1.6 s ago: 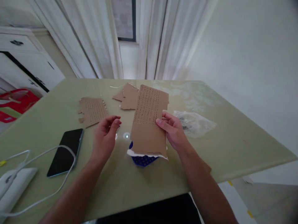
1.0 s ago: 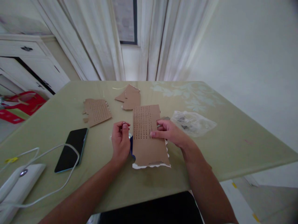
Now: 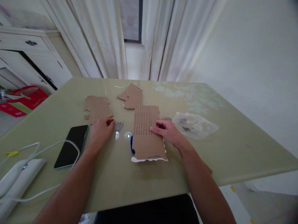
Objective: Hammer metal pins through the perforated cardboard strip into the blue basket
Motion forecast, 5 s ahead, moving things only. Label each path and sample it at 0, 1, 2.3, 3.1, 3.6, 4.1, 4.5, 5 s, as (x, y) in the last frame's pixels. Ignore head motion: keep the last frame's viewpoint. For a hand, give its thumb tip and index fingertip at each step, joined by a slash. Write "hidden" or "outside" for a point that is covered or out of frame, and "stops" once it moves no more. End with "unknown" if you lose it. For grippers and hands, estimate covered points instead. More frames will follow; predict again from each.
left hand: (115, 122)/(114, 123) (131, 125)/(144, 125) (133, 125)/(144, 126) (114, 124)/(111, 127) (114, 128)/(113, 131) (128, 121)/(129, 121) (130, 123)/(127, 122) (132, 124)/(130, 124)

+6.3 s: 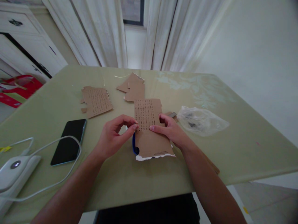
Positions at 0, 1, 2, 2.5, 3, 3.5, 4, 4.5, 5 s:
hammer with a wooden handle: (193, 141) (193, 141) (193, 141) (193, 141) (182, 135) (198, 126) (168, 140) stops
left hand: (136, 127)/(136, 125) (134, 128)/(136, 126) (135, 130)/(134, 130) (137, 130)/(135, 131) (138, 131)/(135, 131) (139, 130)/(136, 130) (139, 131)/(138, 130) stops
right hand: (150, 127)/(151, 121) (149, 128)/(150, 121) (150, 127)/(151, 121) (150, 123)/(151, 123) (174, 129)/(178, 129) (193, 114)/(187, 120) (159, 126)/(163, 134) (158, 129)/(162, 136) (158, 129)/(163, 135)

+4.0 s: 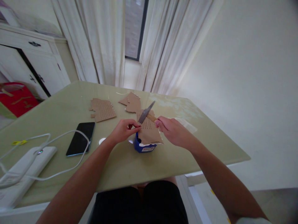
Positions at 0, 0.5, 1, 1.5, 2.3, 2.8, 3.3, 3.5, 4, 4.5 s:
hammer with a wooden handle: (161, 124) (159, 127) (160, 126) (161, 125) (155, 133) (162, 124) (162, 126) (162, 131) stops
left hand: (141, 128)/(139, 130) (141, 129)/(138, 130) (141, 130)/(138, 131) (142, 131)/(139, 131) (142, 135)/(141, 127) (142, 134)/(141, 127) (139, 133)/(140, 126) (138, 133)/(139, 124) (122, 117)/(119, 119) (120, 126)/(117, 128)
right hand: (155, 121)/(157, 128) (154, 124)/(156, 130) (154, 124)/(157, 130) (155, 124)/(157, 130) (151, 130)/(153, 135) (158, 120)/(158, 127) (154, 119)/(159, 123) (151, 126)/(156, 127) (149, 129)/(154, 126) (149, 129)/(154, 127)

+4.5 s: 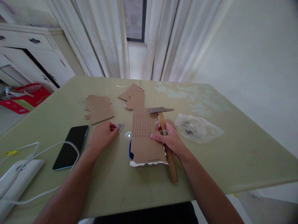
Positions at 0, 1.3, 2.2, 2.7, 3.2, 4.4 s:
hammer with a wooden handle: (166, 141) (166, 141) (166, 141) (166, 141) (166, 141) (172, 135)
small metal pin: (118, 129) (136, 134) stops
left hand: (118, 127)/(115, 130) (135, 135)/(135, 134) (135, 135)/(135, 134) (135, 135)/(135, 135) (136, 135)/(136, 134) (137, 137)/(137, 137)
right hand: (150, 136)/(159, 130) (151, 135)/(159, 130) (150, 136)/(158, 130) (151, 136)/(159, 130) (151, 136)/(158, 130) (162, 136)/(171, 142)

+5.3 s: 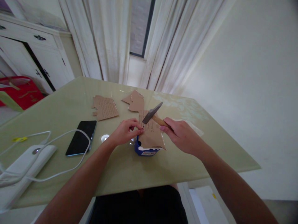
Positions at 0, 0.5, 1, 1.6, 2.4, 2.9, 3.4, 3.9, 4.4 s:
hammer with a wooden handle: (169, 128) (166, 131) (168, 129) (162, 134) (164, 135) stops
small metal pin: hidden hidden hidden hidden hidden hidden (119, 126) (141, 127) (142, 129)
left hand: (144, 131)/(143, 133) (143, 132)/(141, 134) (145, 139)/(142, 132) (145, 139)/(141, 130) (143, 138)/(143, 122) (120, 124)/(116, 127) (118, 125)/(115, 128) (141, 126)/(138, 126) (142, 128)/(141, 129)
right hand: (160, 127)/(166, 132) (158, 129)/(164, 135) (159, 129)/(164, 134) (155, 133)/(158, 137) unknown

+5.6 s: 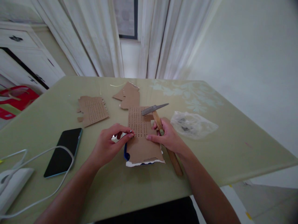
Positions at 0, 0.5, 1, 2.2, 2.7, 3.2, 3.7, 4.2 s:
hammer with a wooden handle: (164, 138) (164, 138) (170, 134) (170, 132) (168, 131) (159, 141) (168, 138) (164, 141)
left hand: (131, 134)/(131, 133) (132, 135)/(133, 135) (134, 135)/(135, 134) (134, 136)/(134, 137) (138, 142)/(135, 137) (138, 142)/(136, 128) (138, 142)/(136, 125) (133, 140)/(131, 122)
right hand: (147, 137)/(155, 128) (149, 131)/(156, 129) (156, 133)/(165, 139) (152, 132)/(161, 140) (151, 133)/(159, 140) (150, 139)/(157, 144) (151, 124)/(161, 123) (146, 132)/(156, 126)

